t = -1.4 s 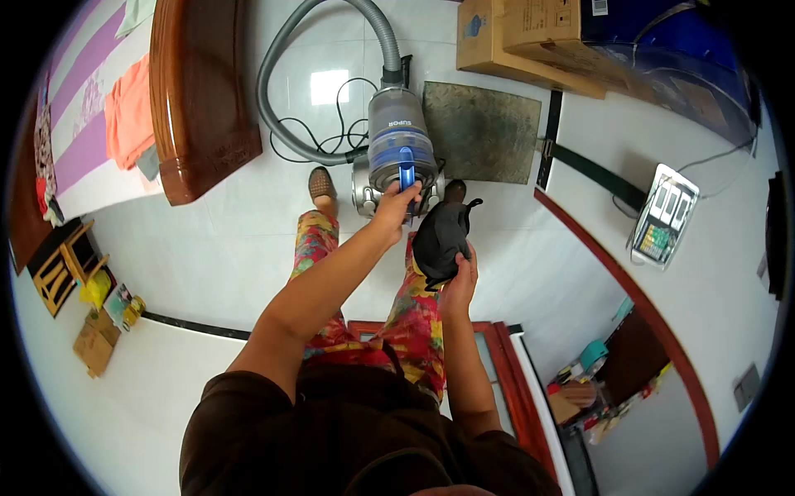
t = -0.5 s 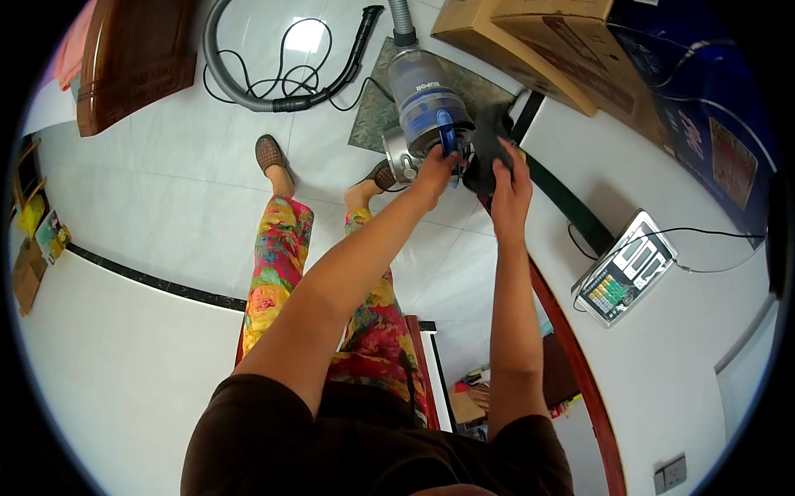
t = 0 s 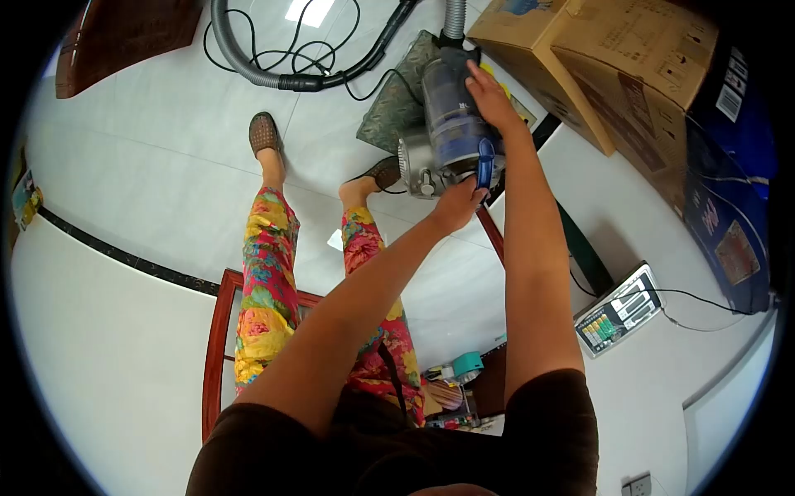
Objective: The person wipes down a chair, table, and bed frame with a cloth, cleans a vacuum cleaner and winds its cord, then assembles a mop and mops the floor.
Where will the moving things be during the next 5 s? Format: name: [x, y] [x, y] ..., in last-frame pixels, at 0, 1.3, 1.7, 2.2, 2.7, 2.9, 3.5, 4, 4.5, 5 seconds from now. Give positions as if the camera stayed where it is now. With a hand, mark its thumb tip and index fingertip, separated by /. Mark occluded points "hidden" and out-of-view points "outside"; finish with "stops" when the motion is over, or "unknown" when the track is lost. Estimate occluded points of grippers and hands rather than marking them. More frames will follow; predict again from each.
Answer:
grey and yellow cloth: [488, 77] [493, 85] [466, 80] [510, 107] [454, 78] [461, 111] [494, 186] [494, 182] [532, 157] [522, 164]
grey and blue canister vacuum cleaner: [455, 124] [471, 131] [454, 152] [462, 130] [444, 148] [438, 148] [453, 133] [458, 130] [478, 128] [473, 130]
left hand: [482, 189]/[480, 188] [520, 175]/[511, 181] [517, 179]/[516, 174] [501, 185]/[501, 190] [493, 190]/[494, 186] [486, 191]/[492, 184] [462, 204]/[465, 197] [418, 182]/[421, 169] [299, 165]/[300, 160] [287, 113]/[282, 98]
right hand: [468, 79]/[469, 63] [493, 87]/[492, 79] [451, 118]/[442, 107] [510, 102]/[506, 99] [432, 109]/[430, 101] [444, 144]/[439, 139] [455, 212]/[494, 198] [469, 198]/[499, 179] [515, 185]/[534, 160] [505, 185]/[526, 168]

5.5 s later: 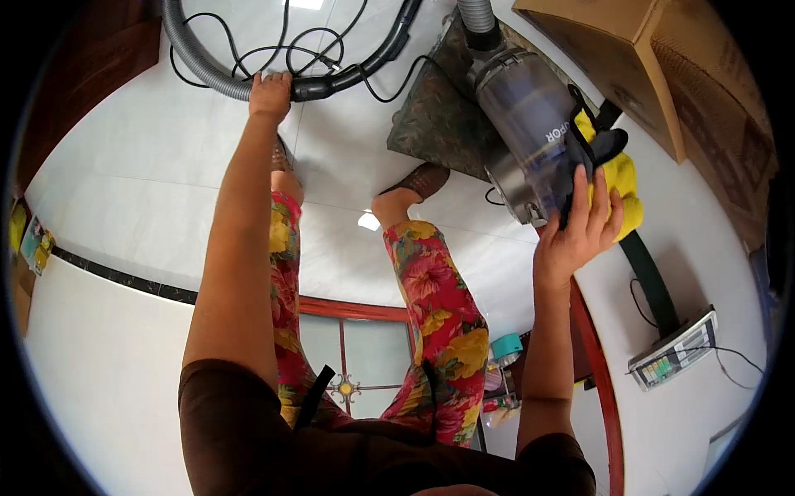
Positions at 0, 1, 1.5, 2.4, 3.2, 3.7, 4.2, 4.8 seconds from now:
left hand: [285, 95]/[288, 77] outside unknown

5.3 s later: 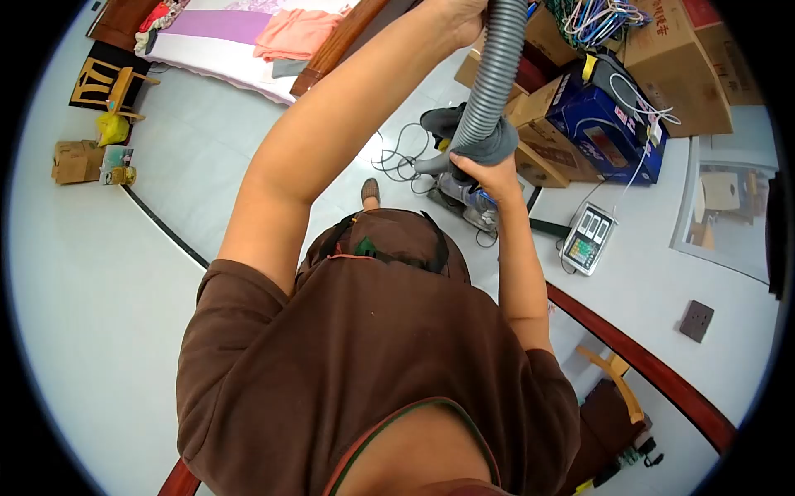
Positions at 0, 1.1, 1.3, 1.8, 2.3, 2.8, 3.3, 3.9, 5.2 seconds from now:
grey and yellow cloth: [484, 140] [479, 176] [515, 161] [549, 193] [550, 204] [536, 216] [537, 220] [494, 219] [506, 188]
grey vacuum hose with black handle: [493, 87] [515, 117] [530, 126] [551, 184] [502, 197] [489, 191] [487, 202] [450, 235] [450, 235]
black power cord: [400, 159] [400, 159] [400, 159] [400, 159] [400, 159] [400, 159] [400, 159] [400, 159] [419, 116]
left hand: outside [545, 40]/outside [562, 61]/[531, 18] [548, 124]/[537, 117] [396, 147]/[395, 150] [346, 195]/[343, 197] [396, 185]/[390, 174] [397, 161]/[392, 159] [411, 118]/[411, 119]
right hand: [453, 154]/[468, 121] [453, 164]/[480, 145] [485, 150]/[518, 136] [548, 181]/[560, 181] [573, 193]/[567, 195] [553, 201]/[549, 204] [541, 206]/[541, 213] [495, 216]/[499, 221] [507, 189]/[514, 188]

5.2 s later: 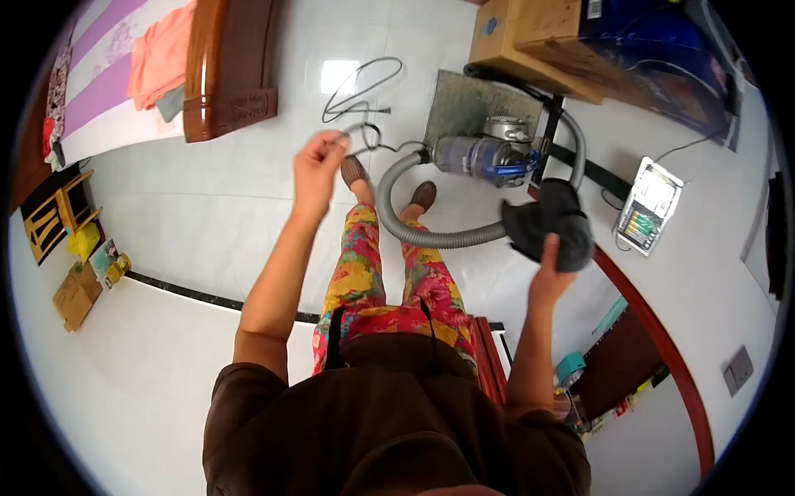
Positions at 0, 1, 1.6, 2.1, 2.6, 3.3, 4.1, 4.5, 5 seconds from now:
grey and yellow cloth: [550, 228] [540, 203] outside hidden hidden hidden [679, 477] [672, 474] [657, 435]
black power cord: [360, 114] [388, 183] [585, 437] [737, 356] [665, 467] hidden [728, 397] [674, 417] [624, 259]
left hand: [345, 142]/[346, 139] [341, 187]/[332, 187] [598, 393]/[684, 352] [138, 56]/[171, 30] unknown
right hand: [552, 236]/[562, 225] [534, 230]/[551, 206] outside/[658, 482] unknown

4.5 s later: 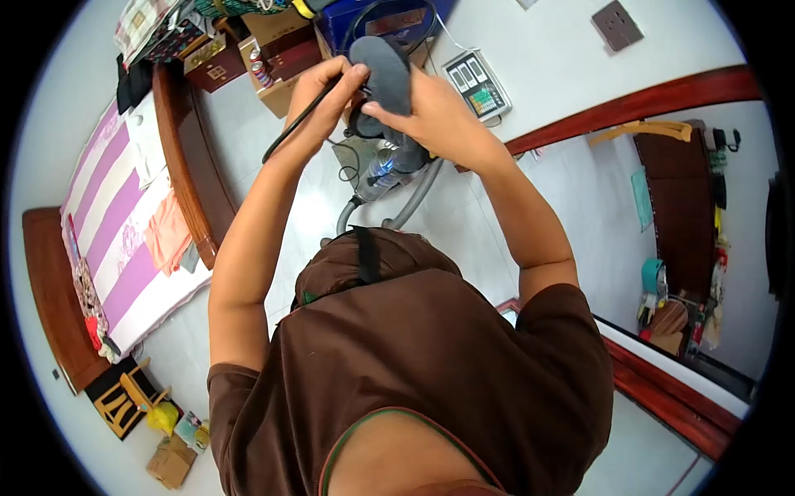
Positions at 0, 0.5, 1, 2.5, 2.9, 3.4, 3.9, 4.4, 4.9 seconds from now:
grey and yellow cloth: [385, 89] [523, 128] [397, 148] [461, 148] [484, 113] [482, 121] [468, 133] [448, 122] [239, 245]
black power cord: [311, 109] [276, 124] [339, 114] [445, 71] [487, 88] [472, 79] [401, 129] stops
left hand: [363, 67]/[358, 92] [193, 125]/[199, 138] [381, 123]/[384, 103] [492, 81]/[454, 42] [479, 128]/[454, 103] [362, 181]/[364, 182] [302, 297]/[306, 297] [295, 278]/[297, 276] [238, 257]/[237, 245]
right hand: [366, 111]/[384, 70] [511, 112]/[510, 92] [379, 138]/[381, 125] [466, 102]/[466, 90] [490, 82]/[488, 82] [481, 87]/[483, 87] [463, 104]/[470, 99] [452, 114]/[456, 99] [250, 248]/[243, 226]

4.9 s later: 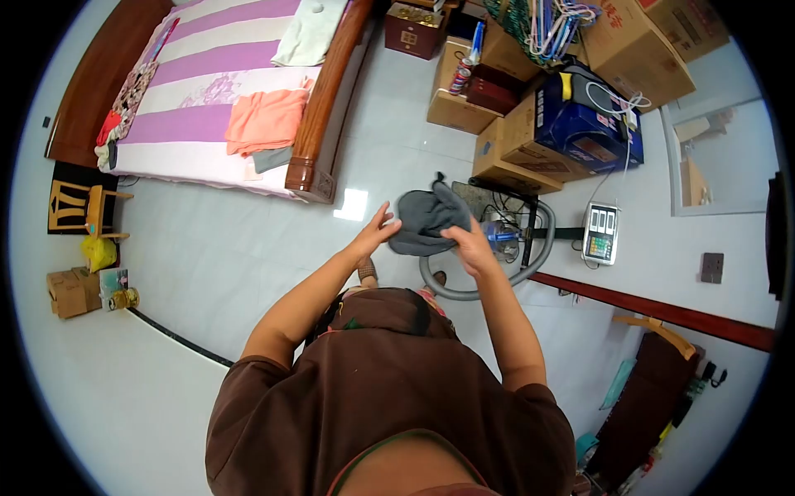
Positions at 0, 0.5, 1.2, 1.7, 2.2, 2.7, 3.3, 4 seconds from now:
grey and yellow cloth: [429, 219] [371, 190] [352, 106] [315, 122] [311, 106] [315, 133] [343, 43] [365, 17]
left hand: [397, 222]/[386, 206] [349, 186]/[357, 184] [371, 116]/[362, 110] [277, 155]/[279, 157] [282, 169]/[282, 171] [286, 112]/[284, 113] [316, 69]/[313, 70] [333, 53]/[325, 55]
right hand: [446, 233]/[444, 208] [403, 188]/[396, 165] [377, 93]/[368, 108] [310, 127]/[317, 130] [301, 117]/[306, 106] [302, 142]/[318, 136] [331, 49]/[344, 42] [358, 3]/[374, 0]

